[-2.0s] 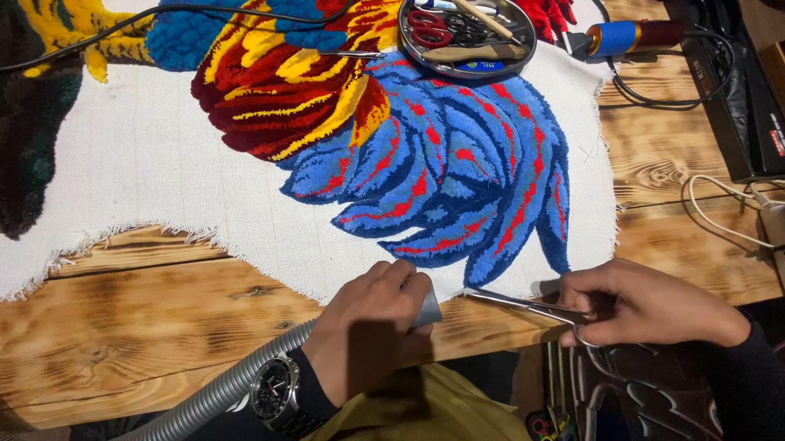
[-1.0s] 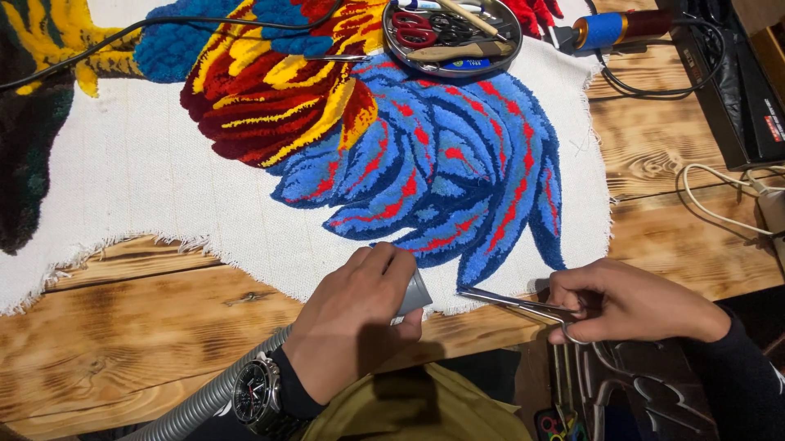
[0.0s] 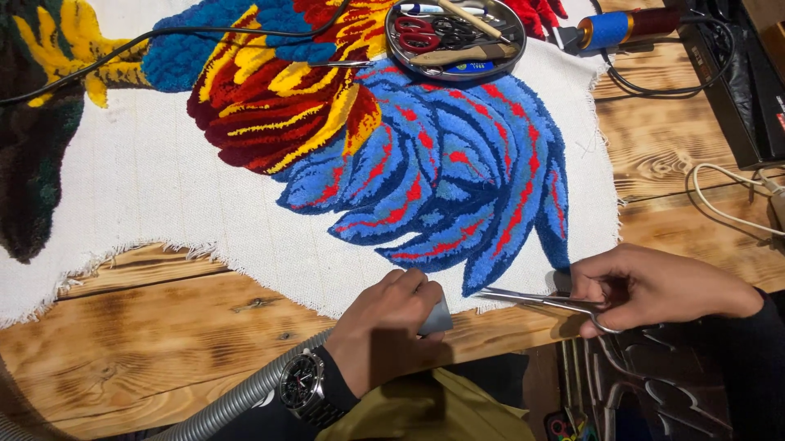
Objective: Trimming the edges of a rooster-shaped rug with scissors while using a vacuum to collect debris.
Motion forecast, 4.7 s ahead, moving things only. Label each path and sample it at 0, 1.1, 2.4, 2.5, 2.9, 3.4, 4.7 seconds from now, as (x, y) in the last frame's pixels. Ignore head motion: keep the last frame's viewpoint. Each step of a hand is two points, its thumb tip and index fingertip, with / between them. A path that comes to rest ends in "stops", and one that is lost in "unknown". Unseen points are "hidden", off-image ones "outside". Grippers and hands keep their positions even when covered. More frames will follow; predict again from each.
long silver scissors: (549, 301) (539, 287) (538, 286) (537, 287) (533, 286) (553, 289) (542, 304)
grey vacuum hose with nozzle: (429, 318) (426, 316) (425, 316) (424, 316) (425, 315) (418, 322) (403, 300)
left hand: (442, 352)/(430, 316) (438, 350)/(456, 292) (435, 351)/(450, 286) (434, 351)/(450, 288) (430, 344)/(450, 288) (426, 348)/(410, 313) (412, 318)/(406, 277)
right hand: (594, 327)/(599, 317) (571, 309)/(580, 288) (569, 309)/(577, 288) (567, 308)/(575, 288) (563, 306)/(572, 286) (588, 317)/(597, 293) (578, 335)/(588, 300)

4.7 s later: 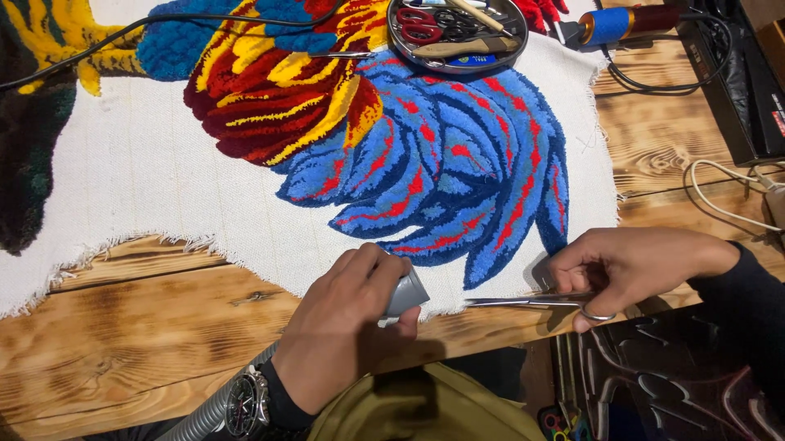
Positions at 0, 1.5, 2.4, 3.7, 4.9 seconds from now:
long silver scissors: (542, 301) (579, 290) (604, 188) (587, 340) (583, 342)
grey vacuum hose with nozzle: (402, 295) (410, 295) (400, 277) (523, 281) (541, 294)
left hand: (412, 314)/(406, 273) (418, 316)/(414, 280) (416, 290)/(402, 258) (531, 306)/(526, 270) (546, 313)/(537, 289)
right hand: (578, 332)/(589, 297) (611, 329)/(629, 302) (616, 238)/(639, 219) (576, 380)/(617, 383) (572, 375)/(611, 383)

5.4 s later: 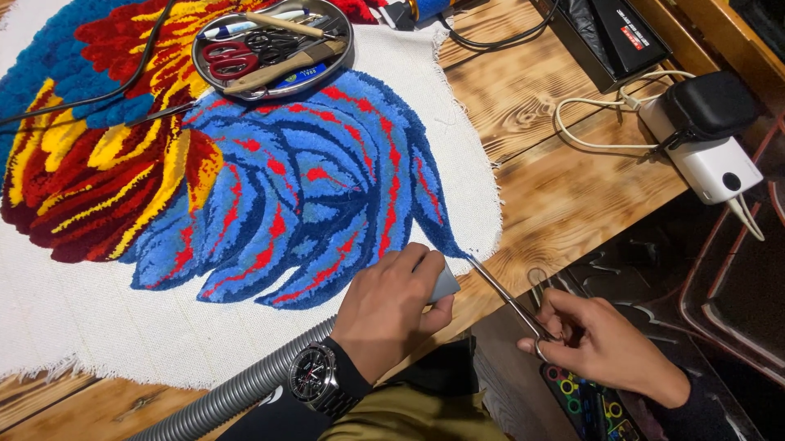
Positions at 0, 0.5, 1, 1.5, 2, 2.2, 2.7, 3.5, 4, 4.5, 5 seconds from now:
long silver scissors: (513, 304) (535, 306) (553, 259) (545, 255) (545, 253) (543, 252) (540, 252) (552, 246) stops
grey vacuum hose with nozzle: (438, 284) (442, 285) (446, 294) (443, 290) (443, 289) (444, 290) (446, 289) (449, 290) (447, 289) (447, 289) (459, 263)
left hand: (447, 300)/(434, 276) (452, 301)/(437, 276) (457, 314)/(451, 280) (455, 315)/(464, 271) (455, 319)/(466, 272) (455, 317)/(465, 270) (454, 316)/(466, 271) (455, 314)/(462, 265) (450, 313)/(462, 267) (453, 314)/(465, 270) (466, 284)/(446, 261)
right hand: (517, 345)/(558, 334) (558, 347)/(585, 332) (590, 274)/(596, 266) (578, 267)/(585, 249) (579, 263)/(585, 249) (577, 264)/(584, 249) (572, 263)/(581, 244) (589, 260)/(595, 244) (582, 257)/(584, 242) (591, 254)/(591, 239) (584, 257)/(587, 242)

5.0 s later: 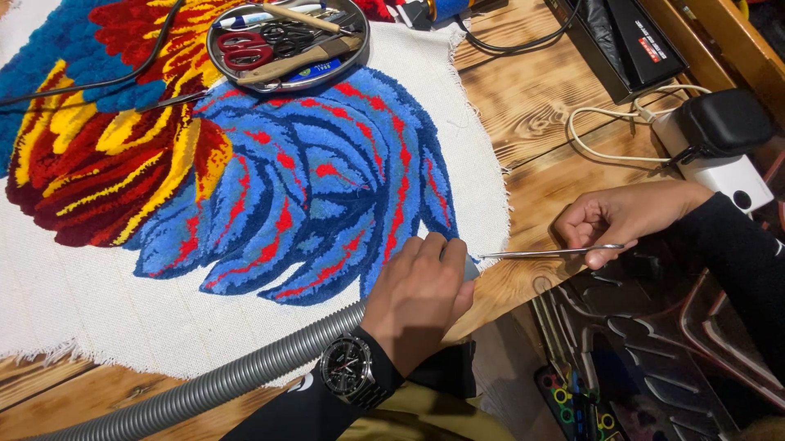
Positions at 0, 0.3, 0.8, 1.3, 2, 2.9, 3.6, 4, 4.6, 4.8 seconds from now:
long silver scissors: (554, 252) (557, 252) (558, 251) (583, 247) (451, 94) outside outside outside outside (252, 54)
grey vacuum hose with nozzle: (464, 268) (467, 251) (458, 294) (419, 322) (163, 257) (150, 229) (154, 214) (121, 223) (22, 256) (62, 274)
oval metal tin of tools: (288, 43) (288, 43) (288, 43) (288, 43) (288, 43) (288, 43) (320, 41) (330, 18) (344, 15) (330, 19)
left hand: (470, 289)/(451, 266) (477, 275)/(459, 256) (462, 323)/(452, 305) (428, 352)/(416, 322) (165, 268)/(118, 238) (137, 235)/(100, 192) (144, 215)/(106, 176) (110, 222)/(63, 184) (3, 266)/outside outside
right hand: (589, 267)/(593, 252) (593, 267)/(604, 252) (591, 269)/(601, 257) (617, 272)/(621, 252) (467, 134)/(485, 132) (414, 24)/(413, 34) (380, 15)/(392, 33) (382, 7)/(392, 32) (351, 29)/(351, 39) (266, 84)/(275, 93)

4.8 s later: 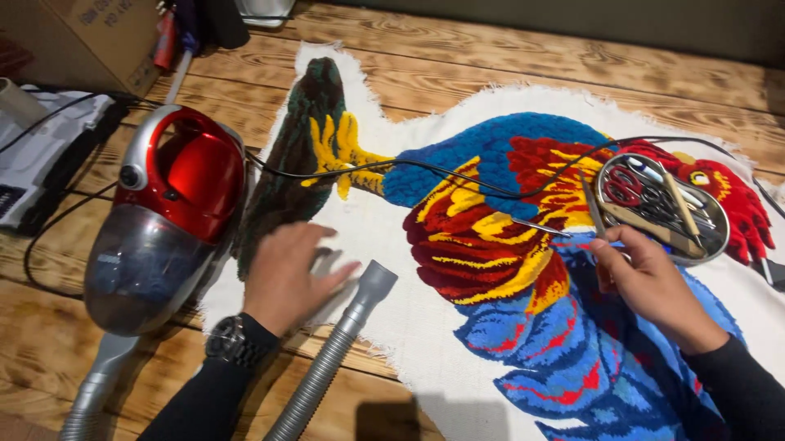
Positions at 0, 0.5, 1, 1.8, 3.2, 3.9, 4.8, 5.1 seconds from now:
long silver scissors: (596, 220) (450, 192) (374, 234) (425, 223) (318, 235) (316, 337) (304, 336) (303, 331)
grey vacuum hose with nozzle: (372, 288) (372, 288) (372, 288) (389, 281) (243, 304) (248, 318) (247, 300) (253, 313)
red handheld vacuum cleaner: (166, 214) (153, 196) (84, 194) stops
left hand: (354, 270)/(329, 235) (186, 234)/(80, 159) (184, 223)/(138, 185) (227, 298)/(219, 303) (231, 319)/(219, 289) (228, 337)/(221, 301) (226, 320)/(222, 289) (233, 332)/(227, 297)
right hand: (596, 247)/(593, 253) (446, 221)/(451, 237) (365, 270)/(387, 266) (388, 259)/(412, 251) (328, 272)/(319, 262) (325, 375)/(341, 361) (313, 352)/(327, 364) (316, 351)/(329, 366)

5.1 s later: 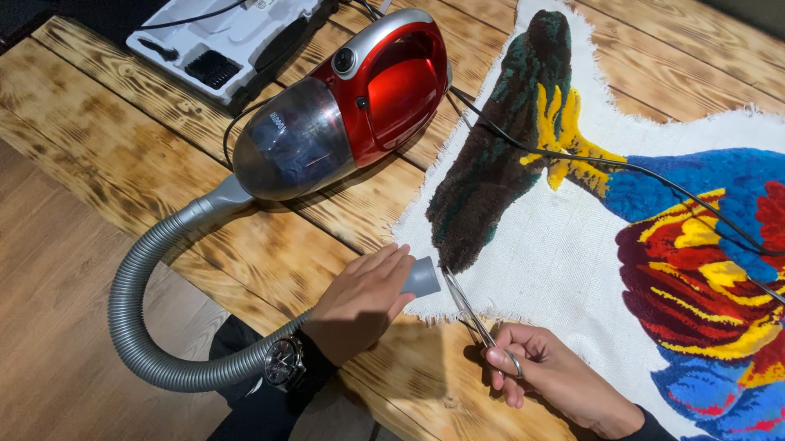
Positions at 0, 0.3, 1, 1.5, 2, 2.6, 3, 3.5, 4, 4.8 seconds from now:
long silver scissors: (476, 321) (471, 317) (465, 316) (461, 318) (463, 321) (456, 319) (455, 314) (457, 317) (454, 313) (453, 308)
right hand: (492, 351)/(498, 370) (485, 345)/(491, 365) (473, 343)/(478, 360) (461, 344)/(477, 359) (462, 354)/(485, 365) (445, 358)/(482, 367) (444, 348)/(478, 356) (446, 355)/(483, 359) (444, 348)/(480, 357) (440, 339)/(473, 354)

